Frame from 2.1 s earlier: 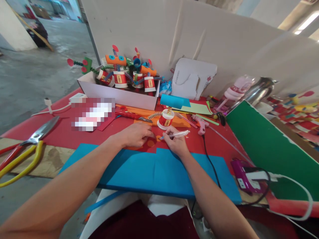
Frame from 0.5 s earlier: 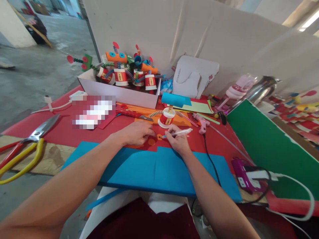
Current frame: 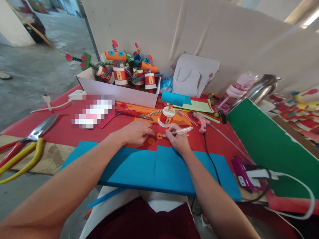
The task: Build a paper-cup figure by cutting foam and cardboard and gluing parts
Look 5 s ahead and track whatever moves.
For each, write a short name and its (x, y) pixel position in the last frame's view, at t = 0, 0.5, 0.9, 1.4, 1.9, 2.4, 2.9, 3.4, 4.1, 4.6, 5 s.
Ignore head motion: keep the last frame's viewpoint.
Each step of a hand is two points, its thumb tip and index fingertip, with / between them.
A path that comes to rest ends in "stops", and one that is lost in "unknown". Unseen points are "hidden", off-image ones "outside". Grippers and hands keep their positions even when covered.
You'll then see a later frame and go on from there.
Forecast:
white marker pen: (178, 132) (178, 131) (178, 131) (178, 131) (177, 132) (178, 131) (184, 130) (185, 132) (177, 135) (174, 135) (174, 135)
right hand: (165, 130)/(169, 134) (165, 129)/(168, 133) (165, 129)/(169, 133) (164, 129)/(168, 133) (164, 130)/(167, 134) (164, 130)/(167, 134) (171, 124)/(174, 127) (171, 127)/(173, 130) (162, 132)/(166, 135) (160, 133)/(164, 136) (159, 133)/(164, 137)

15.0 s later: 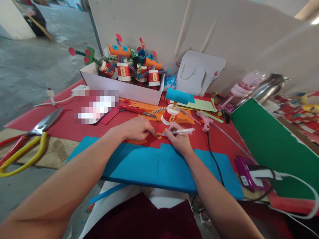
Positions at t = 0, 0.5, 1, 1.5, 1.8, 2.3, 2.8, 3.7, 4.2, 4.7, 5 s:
white marker pen: (179, 132) (179, 133) (179, 132) (191, 131) (199, 138) (203, 138) (209, 124) stops
left hand: (147, 132)/(156, 136) (147, 132)/(156, 137) (146, 132)/(156, 136) (145, 132)/(156, 136) (145, 132)/(154, 136) (145, 130)/(151, 136) (161, 130)/(163, 134) (166, 134)/(164, 138) unknown
right hand: (165, 129)/(169, 133) (165, 129)/(169, 134) (166, 129)/(170, 134) (181, 122)/(180, 120) (182, 128)/(177, 129) (196, 132)/(188, 132) (192, 129)/(186, 127) (181, 131)/(175, 131) (180, 132)/(174, 132) stops

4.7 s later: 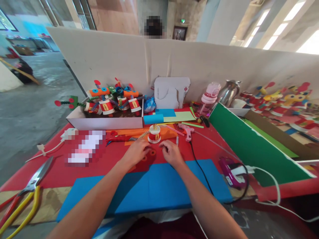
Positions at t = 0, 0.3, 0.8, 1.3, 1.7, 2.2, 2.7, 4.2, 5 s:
small orange foam disc: (153, 153) (153, 152) (155, 146) (155, 145) (154, 142) (157, 146) (156, 145) (152, 144) (152, 142)
pink hot glue gun: (188, 130) (188, 130) (188, 130) (188, 130) (188, 130) (189, 130) (195, 120) (175, 140) (178, 140)
left hand: (150, 149)/(151, 151) (149, 152)/(151, 153) (153, 150)/(154, 150) (154, 146)/(154, 146) (150, 144)/(153, 144) (151, 148)/(157, 148) (151, 146)/(155, 146) (147, 145)/(151, 145) (147, 145)/(151, 144)
right hand: (164, 148)/(158, 148) (162, 149)/(157, 150) (157, 146)/(158, 148) (158, 145)/(158, 148) (159, 148)/(157, 150) (189, 133)/(189, 134) (191, 125)/(194, 124) (176, 149)/(174, 141) (176, 148)/(175, 141)

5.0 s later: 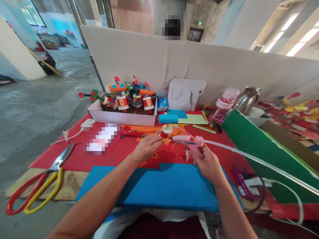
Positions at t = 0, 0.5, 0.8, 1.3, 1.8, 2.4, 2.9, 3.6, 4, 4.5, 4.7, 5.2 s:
pink hot glue gun: (191, 142) (190, 143) (190, 143) (188, 144) (188, 144) (188, 144) (188, 144) (188, 144) (193, 143) (192, 143) (198, 139) (203, 131)
right hand: (190, 150)/(189, 143) (189, 151)/(188, 144) (189, 152)/(188, 145) (189, 153)/(187, 143) (189, 153)/(187, 145) (189, 153)/(187, 145) (188, 153)/(188, 145) (189, 153)/(188, 144) (191, 151)/(191, 143) (191, 151)/(189, 149) (195, 146)/(195, 146) (201, 133)/(200, 136)

